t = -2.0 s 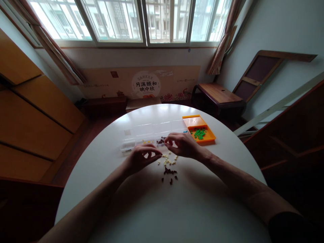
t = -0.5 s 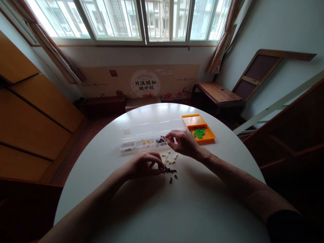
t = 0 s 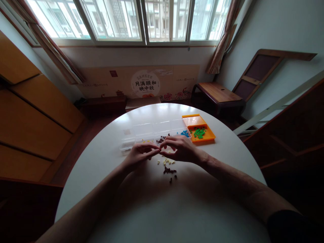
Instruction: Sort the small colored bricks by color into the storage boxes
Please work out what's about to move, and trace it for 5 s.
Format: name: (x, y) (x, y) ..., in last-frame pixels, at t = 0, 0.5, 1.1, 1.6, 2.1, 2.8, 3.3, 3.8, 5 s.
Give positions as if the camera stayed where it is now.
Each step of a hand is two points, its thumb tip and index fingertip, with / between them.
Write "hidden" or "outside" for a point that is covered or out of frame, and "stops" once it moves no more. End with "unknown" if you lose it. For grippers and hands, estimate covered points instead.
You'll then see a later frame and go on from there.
small brown brick: (160, 149) (163, 142) hidden hidden hidden hidden hidden hidden hidden
small brown brick: (165, 172) (165, 172) (166, 170) (160, 148) (161, 147) hidden hidden hidden hidden
small brown brick: hidden hidden hidden (166, 167) (166, 167) (165, 167) (159, 147) (160, 148) (165, 138)
left hand: (160, 152)/(160, 152) (160, 153)/(160, 154) (164, 172)/(164, 173) (158, 150)/(157, 151) (158, 150)/(157, 151) (166, 169)/(166, 169) (159, 148)/(158, 148) (159, 150)/(156, 149) (169, 168)/(169, 168)
right hand: (162, 152)/(161, 150) (164, 144)/(164, 144) (169, 138)/(167, 137) (163, 149)/(164, 149) (163, 149)/(163, 149) (168, 138)/(169, 139) (162, 149)/(162, 148) (162, 149)/(161, 150) (168, 140)/(167, 140)

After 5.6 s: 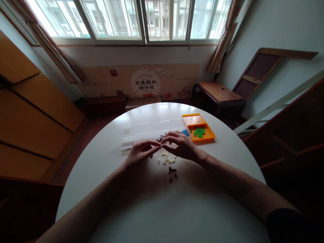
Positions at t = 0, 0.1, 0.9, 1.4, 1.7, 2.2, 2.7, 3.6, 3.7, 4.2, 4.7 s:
small brown brick: (160, 146) (161, 146) (167, 134) hidden hidden hidden hidden hidden hidden hidden hidden
small brown brick: (170, 168) (170, 168) (170, 168) (170, 169) (168, 164) (160, 146) (166, 136) hidden hidden hidden hidden
small brown brick: (170, 172) (170, 172) (170, 172) (170, 172) (170, 172) (170, 172) (170, 172) (165, 156) (161, 149) (161, 146) (167, 134)
left hand: (161, 148)/(160, 147) (161, 149)/(160, 148) (163, 156)/(162, 156) (169, 170)/(171, 167) (167, 164)/(168, 163) (157, 148)/(158, 146) (159, 152)/(159, 149) (164, 157)/(165, 158) (161, 151)/(161, 151) (159, 148)/(159, 148) (162, 155)/(163, 153)
right hand: (163, 147)/(162, 146) (164, 147)/(163, 147) (168, 136)/(169, 137) (167, 137)/(169, 139) (167, 139)/(168, 140) (160, 148)/(161, 149) (166, 138)/(166, 139) (167, 139)/(167, 141) (166, 143)/(165, 144) (162, 148)/(163, 148) (168, 136)/(168, 137)

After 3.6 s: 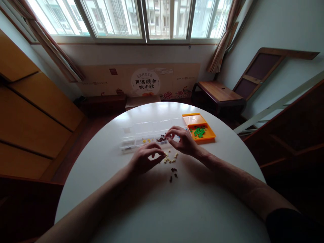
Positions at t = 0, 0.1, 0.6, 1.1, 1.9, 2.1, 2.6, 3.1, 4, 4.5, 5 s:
small brown brick: (165, 155) (161, 148) (160, 145) (167, 133) hidden hidden hidden hidden hidden hidden hidden
small brown brick: (173, 169) (173, 169) (173, 169) (173, 169) (172, 168) (167, 154) (160, 144) (166, 133) hidden hidden hidden
small brown brick: hidden hidden hidden (172, 179) (172, 179) (172, 179) (172, 179) (172, 179) (172, 179) (178, 178) (168, 154)
left hand: (164, 156)/(165, 157) (161, 150)/(161, 150) (159, 147)/(159, 147) (162, 154)/(163, 152) (172, 169)/(172, 168) (166, 156)/(166, 155) (159, 147)/(160, 144) (165, 159)/(163, 158) (170, 176)/(172, 175) (174, 182)/(178, 181) (167, 157)/(168, 157)
right hand: (167, 138)/(166, 140) (166, 142)/(165, 143) (162, 147)/(163, 148) (168, 135)/(168, 136) (169, 136)/(168, 138) (167, 141)/(167, 142) (161, 146)/(162, 145) (168, 135)/(168, 135) (169, 136)/(168, 137) stops

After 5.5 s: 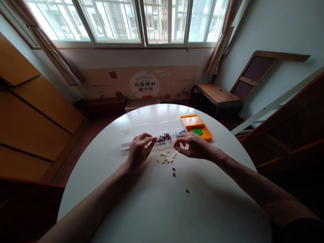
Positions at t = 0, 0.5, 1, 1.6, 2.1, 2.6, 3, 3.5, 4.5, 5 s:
small brown brick: (187, 191) (187, 190) (182, 181) (171, 144) (169, 138) hidden hidden hidden hidden hidden
small brown brick: (174, 175) (174, 175) (173, 169) (158, 146) (155, 141) hidden hidden hidden hidden hidden
small brown brick: (174, 169) (174, 169) (174, 169) (174, 169) (174, 169) (174, 169) (171, 164) (168, 150) hidden hidden
left hand: (156, 141)/(157, 140) (173, 176)/(174, 171) (170, 170)/(172, 170) (157, 148)/(158, 148) (154, 143)/(155, 141) (158, 140)/(159, 137) (157, 145)/(158, 147) (166, 153)/(166, 150) (157, 139)/(158, 139) (159, 162)/(160, 161)
right hand: (176, 148)/(177, 151) (190, 196)/(188, 189) (186, 181)/(184, 184) (173, 145)/(172, 147) (171, 140)/(170, 141) (175, 170)/(176, 166) (173, 163)/(173, 165) (172, 149)/(171, 149) (173, 148)/(172, 148) (177, 154)/(175, 155)

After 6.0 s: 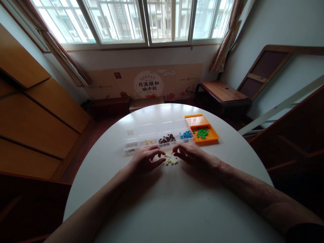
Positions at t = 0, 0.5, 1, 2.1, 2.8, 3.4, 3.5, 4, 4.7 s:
small cream brick: (167, 157) (168, 157) (168, 158) (139, 141) hidden hidden hidden hidden hidden
small cream brick: hidden hidden hidden hidden (171, 157) (170, 158) (163, 152) (128, 142) hidden
left hand: (165, 159)/(164, 157) (167, 158)/(167, 158) (167, 158)/(167, 160) (138, 141)/(135, 146) (170, 159)/(170, 160) (169, 159)/(170, 160) (162, 153)/(163, 155) (128, 142)/(127, 144) (135, 147)/(134, 149)
right hand: (176, 154)/(175, 154) (173, 159)/(174, 157) (173, 160)/(174, 158) (178, 157)/(177, 160) (174, 158)/(173, 158) (172, 162)/(173, 158) (173, 160)/(173, 158) (173, 163)/(173, 163) (174, 166)/(172, 165)

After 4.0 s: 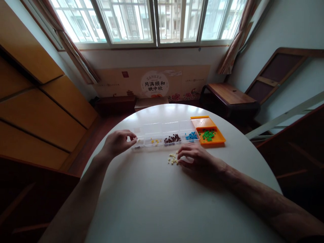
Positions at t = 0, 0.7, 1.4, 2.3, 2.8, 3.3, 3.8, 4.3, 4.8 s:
small cream brick: hidden (178, 162) (175, 158) (143, 139) (137, 141) hidden hidden hidden hidden
small cream brick: hidden hidden hidden hidden hidden (177, 160) (175, 159) (172, 159) (140, 139)
left hand: (136, 139)/(135, 141) (143, 144)/(142, 146) (174, 160)/(174, 160) (143, 139)/(142, 142) (135, 140)/(134, 143) (167, 159)/(164, 161) (173, 162)/(172, 160) (170, 159)/(170, 159) (139, 138)/(137, 140)
right hand: (180, 162)/(180, 162) (181, 165)/(179, 164) (179, 161)/(177, 160) (179, 163)/(177, 159) (181, 164)/(179, 162) (178, 163)/(178, 163) (177, 160)/(177, 160) (177, 159)/(178, 159) (181, 153)/(179, 152)

